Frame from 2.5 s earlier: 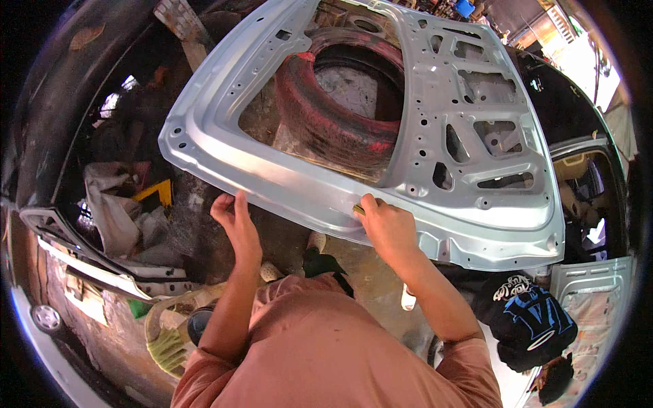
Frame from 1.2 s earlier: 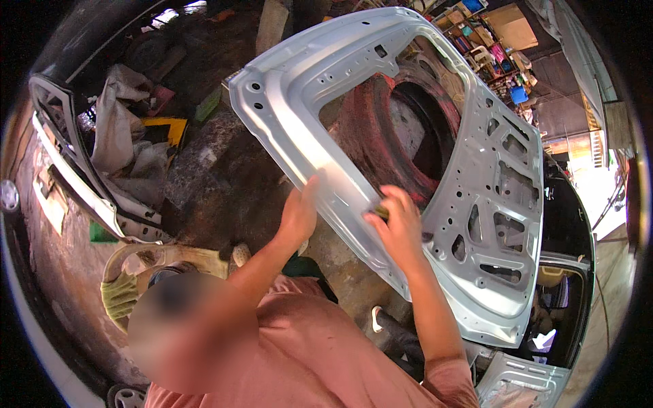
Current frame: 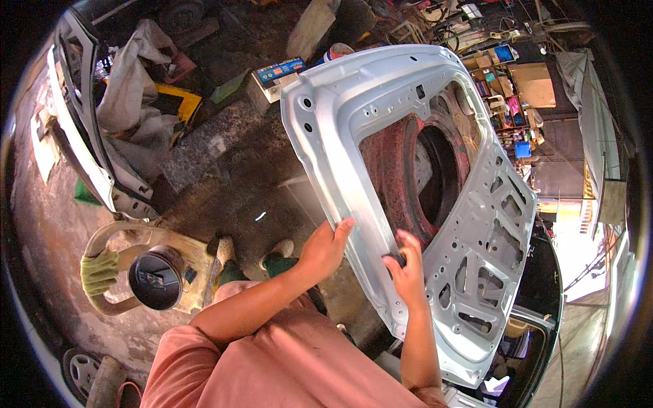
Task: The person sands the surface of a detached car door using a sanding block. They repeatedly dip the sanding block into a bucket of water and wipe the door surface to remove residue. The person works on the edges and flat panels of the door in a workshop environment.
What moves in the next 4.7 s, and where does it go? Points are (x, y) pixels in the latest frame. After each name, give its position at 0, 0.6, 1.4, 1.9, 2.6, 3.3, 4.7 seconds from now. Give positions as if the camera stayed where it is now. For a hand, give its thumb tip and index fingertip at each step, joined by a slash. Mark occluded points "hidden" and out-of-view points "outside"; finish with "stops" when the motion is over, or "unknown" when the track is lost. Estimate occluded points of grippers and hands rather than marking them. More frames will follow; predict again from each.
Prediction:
black and yellow sanding block: (396, 259) (350, 193) (355, 209) (375, 248) (387, 293) (438, 326) (426, 334)
left hand: (348, 221)/(342, 229) (333, 212)/(323, 207) (328, 207)/(314, 201) (328, 206)/(312, 202) (306, 209)/(301, 209) (350, 242)/(358, 205) (303, 184)/(321, 163)
right hand: (382, 257)/(393, 246) (352, 205)/(358, 192) (354, 227)/(366, 209) (373, 259)/(384, 237) (386, 304)/(396, 283) (433, 331)/(444, 317) (421, 338)/(431, 325)

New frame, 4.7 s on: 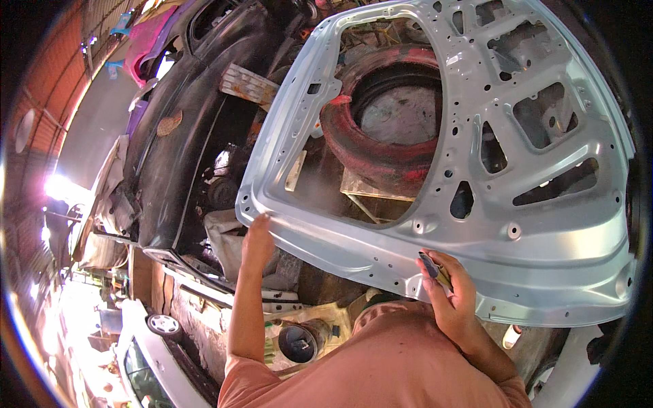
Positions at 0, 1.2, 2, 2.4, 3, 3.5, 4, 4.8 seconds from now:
black and yellow sanding block: (436, 270) (361, 277) (304, 253) (306, 256) (356, 266) (361, 267) (337, 257) hidden
left hand: (268, 231)/(270, 213) (298, 257)/(295, 237) (301, 256)/(295, 232) (302, 255)/(296, 232) (295, 253)/(293, 231) (296, 252)/(292, 231) (299, 250)/(291, 226) (339, 228)/(328, 208)
right hand: (429, 280)/(429, 255) (366, 288)/(361, 272) (317, 277)/(314, 255) (321, 278)/(314, 257) (359, 286)/(351, 267) (363, 283)/(359, 266) (343, 272)/(333, 256) (345, 245)/(345, 230)

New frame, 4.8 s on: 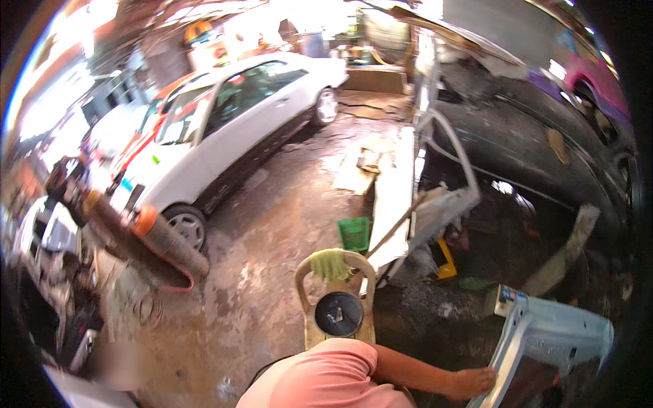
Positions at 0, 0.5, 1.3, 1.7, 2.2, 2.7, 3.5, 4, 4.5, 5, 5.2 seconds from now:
black and yellow sanding block: hidden hidden hidden hidden hidden hidden hidden hidden outside (472, 401) (487, 374)
left hand: (469, 402)/(488, 393) outside (481, 389)/(490, 382) (494, 363)/(489, 364) (495, 368)/(492, 368) (498, 361)/(496, 361) (511, 331)/(504, 339) (508, 344)/(505, 348) (504, 335)/(501, 343) stops
right hand: outside outside outside (482, 389)/(489, 384) (502, 350)/(508, 342) (497, 363)/(502, 354) (497, 362)/(504, 352) (485, 384)/(494, 374) outside/(473, 404) (468, 406)/(479, 395) (483, 382)/(493, 372)

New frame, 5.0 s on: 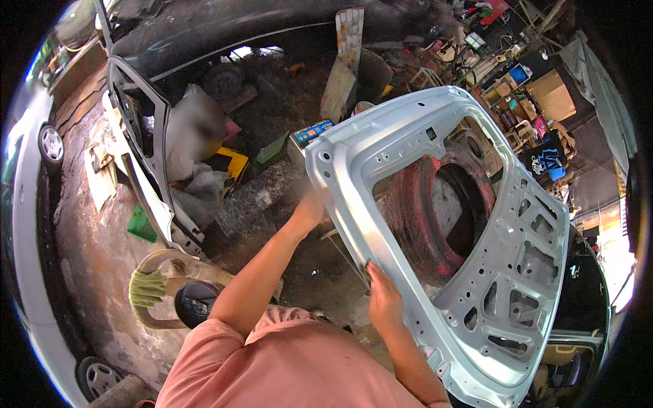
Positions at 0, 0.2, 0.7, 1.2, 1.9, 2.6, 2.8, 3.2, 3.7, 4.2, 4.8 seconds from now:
black and yellow sanding block: (368, 273) (352, 240) (381, 297) (326, 209) (422, 327) (410, 380) (405, 386) (404, 399) (402, 403) (408, 403) (399, 394)
left hand: (330, 185)/(337, 195) (334, 188)/(341, 198) (324, 189)/(325, 201) (318, 185)/(317, 190) (333, 231)/(339, 215) (388, 336)/(399, 315) (391, 331)/(398, 314) (380, 288)/(377, 271) (401, 340)/(400, 322) (384, 334)/(398, 317) (358, 304)/(379, 292)
right hand: (371, 280)/(368, 263) (357, 250)/(355, 233) (380, 307)/(381, 290) (332, 223)/(335, 210) (422, 333)/(427, 321) (410, 386)/(414, 375) (406, 392)/(410, 382) (405, 405)/(407, 395) outside/(408, 400) outside/(411, 402) (400, 393)/(402, 393)

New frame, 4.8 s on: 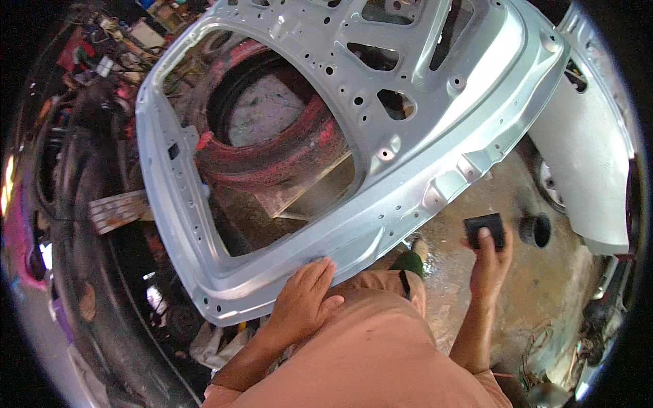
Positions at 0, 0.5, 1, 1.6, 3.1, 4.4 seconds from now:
black and yellow sanding block: (484, 231) (351, 266) (304, 285) (356, 254) (372, 249) (313, 282)
left hand: (339, 300)/(331, 265) (255, 298)/(239, 269) (258, 298)/(242, 262) (256, 297)/(240, 262) unknown
right hand: (482, 231)/(483, 222) (363, 277)/(349, 257) (319, 293)/(312, 278) (358, 268)/(350, 252) (386, 261)/(370, 237) (335, 285)/(320, 271)

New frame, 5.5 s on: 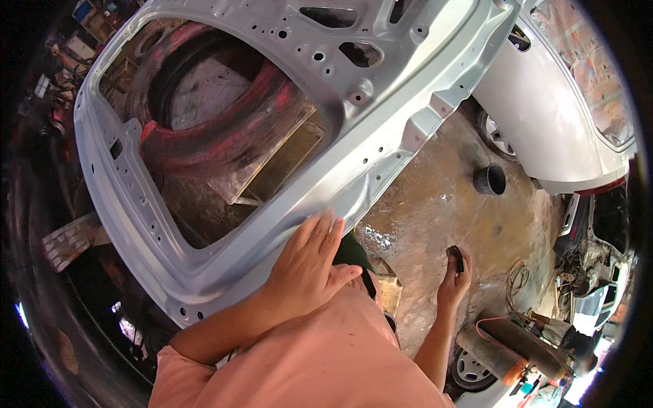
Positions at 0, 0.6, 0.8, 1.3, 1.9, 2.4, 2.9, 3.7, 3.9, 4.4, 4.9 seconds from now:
black and yellow sanding block: (455, 259) (455, 250) (453, 246) (446, 229) (435, 227) (435, 248) (445, 250) (346, 215) (365, 200) (341, 217) (324, 231)
left hand: (355, 274)/(337, 221) (360, 261)/(341, 209) (351, 270)/(332, 218) (319, 300)/(295, 249) (271, 299)/(266, 261) unknown
right hand: (453, 257)/(453, 251) (452, 248)/(453, 240) (451, 243)/(451, 235) (441, 229)/(440, 219) (431, 225)/(429, 216) (430, 247)/(431, 237) (438, 249)/(444, 240) (357, 221)/(347, 210) (374, 206)/(360, 192) (356, 226)/(334, 214) (340, 245)/(323, 230)

